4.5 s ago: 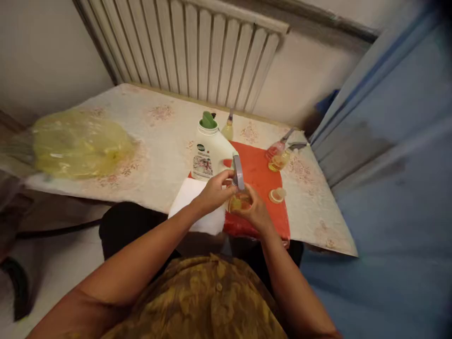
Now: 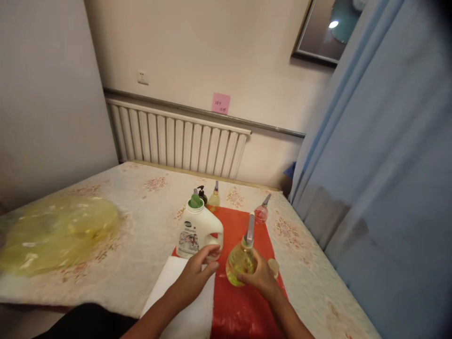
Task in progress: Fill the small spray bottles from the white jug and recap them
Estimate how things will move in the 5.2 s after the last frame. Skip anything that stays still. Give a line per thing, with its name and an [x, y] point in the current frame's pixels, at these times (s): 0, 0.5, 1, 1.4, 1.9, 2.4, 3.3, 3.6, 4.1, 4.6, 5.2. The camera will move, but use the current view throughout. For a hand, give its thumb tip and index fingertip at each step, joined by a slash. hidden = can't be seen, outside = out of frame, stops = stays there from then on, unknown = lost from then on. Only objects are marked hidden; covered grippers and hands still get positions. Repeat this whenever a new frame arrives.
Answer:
yellow ribbed spray bottle: [240, 264] [223, 302] [230, 280] [225, 281] [223, 279] [230, 234] [216, 203] [215, 203] [214, 201] [214, 200] [211, 197]
grey spray head with pale yellow collar: [250, 231] [227, 258] [189, 222] [201, 229] [169, 218] [146, 232] [152, 236] [154, 237] stops
left hand: [217, 261]/[220, 248] [236, 282]/[232, 267] [202, 235]/[202, 224] [208, 243]/[209, 232] [179, 226]/[181, 218] [149, 242]/[155, 232] [152, 247]/[159, 238] [151, 247]/[161, 238] [154, 248]/[162, 238] stops
right hand: [237, 275]/[239, 247] [224, 316]/[222, 278] [227, 293]/[227, 259] [221, 295]/[221, 262] [219, 295]/[218, 260] [227, 245]/[227, 222] [224, 210]/[214, 194] [223, 209]/[213, 194] [224, 205]/[213, 191] [225, 203]/[213, 190] [222, 198]/[210, 186]

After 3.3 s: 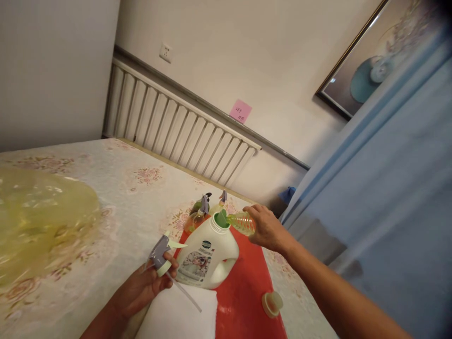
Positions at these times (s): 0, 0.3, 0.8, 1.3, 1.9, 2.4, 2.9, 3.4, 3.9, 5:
yellow ribbed spray bottle: [244, 223] [244, 222] [244, 220] [244, 219] [244, 216] [243, 213] [241, 211] [240, 212] [241, 217] [261, 289]
grey spray head with pale yellow collar: [161, 253] [161, 253] [162, 254] [163, 255] [163, 254] [164, 254] [164, 255] [164, 255] [157, 267] [213, 238]
left hand: [162, 270]/[169, 256] [158, 270]/[168, 255] [161, 270]/[170, 256] [160, 271]/[170, 256] [163, 271]/[171, 255] [163, 271]/[171, 255] [163, 272]/[171, 256] [163, 272]/[172, 255] [160, 282]/[167, 267] [228, 249]/[221, 237]
right hand: [254, 233]/[242, 212] [255, 233]/[242, 211] [257, 229]/[243, 208] [259, 226]/[244, 207] [260, 221]/[243, 202] [259, 217]/[243, 201] [255, 216]/[238, 201] [252, 216]/[237, 202] [254, 226]/[241, 206] [262, 303]/[260, 274]

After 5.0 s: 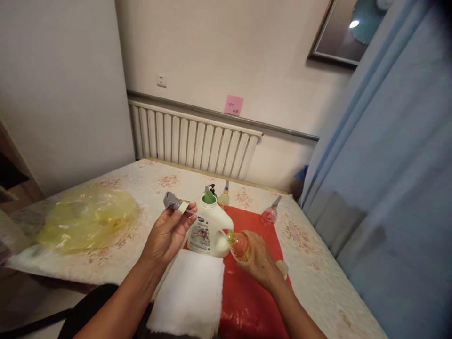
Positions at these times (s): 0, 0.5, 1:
yellow ribbed spray bottle: [240, 246] [236, 253] [239, 260]
grey spray head with pale yellow collar: [175, 202] [221, 226] [233, 232]
left hand: [185, 208]/[185, 203] [228, 235]/[228, 226] [237, 244]/[243, 236]
right hand: [241, 256]/[239, 235] [232, 265]/[234, 238] [233, 271]/[234, 243]

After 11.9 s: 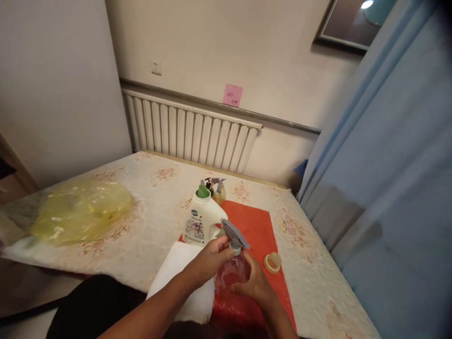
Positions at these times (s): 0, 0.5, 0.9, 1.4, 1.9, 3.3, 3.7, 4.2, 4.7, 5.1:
pink spray bottle: [232, 273] [240, 272] [234, 278] [228, 281] [226, 282] [229, 276] [224, 279] [225, 278] [224, 280] [225, 276]
left hand: [239, 249]/[243, 245] [241, 251]/[243, 247] [238, 258]/[242, 242] [226, 253]/[233, 234] [232, 255]/[242, 252] [235, 255]/[232, 256] [226, 250]/[233, 256] [233, 253]/[235, 244] [229, 250]/[236, 249] [231, 250]/[236, 243]
right hand: [228, 289]/[229, 249] [229, 287]/[232, 253] [229, 290]/[233, 251] [225, 298]/[228, 253] [224, 296]/[226, 254] [219, 289]/[225, 250] stops

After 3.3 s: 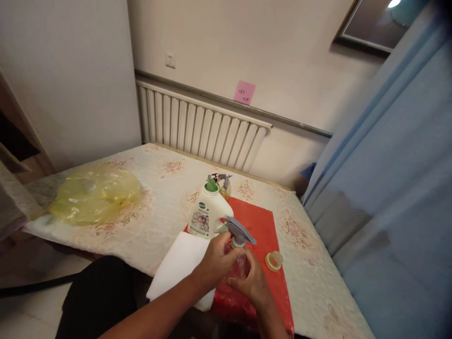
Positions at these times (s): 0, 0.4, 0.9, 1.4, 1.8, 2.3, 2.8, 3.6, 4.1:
pink spray bottle: [235, 266] [231, 269] [231, 268] [230, 270] [231, 266] [224, 273] [224, 273] [226, 266] [226, 266]
grey spray head with pale green collar: [239, 232] [236, 234] [238, 232] [238, 233] [240, 229] [233, 236] [231, 236] [216, 202] [214, 198]
left hand: [243, 247]/[239, 248] [234, 242]/[240, 248] [240, 245]/[242, 237] [237, 242]/[243, 242] [239, 242]/[243, 236] [234, 253]/[240, 247] [233, 253]/[237, 248] [224, 214]/[228, 214] [225, 213]/[228, 217]
right hand: [225, 278]/[232, 243] [226, 281]/[230, 246] [226, 280]/[231, 244] [227, 280]/[233, 244] [226, 278]/[231, 243] [221, 287]/[226, 251] [221, 286]/[226, 254] [222, 281]/[227, 244] [220, 280]/[227, 243]

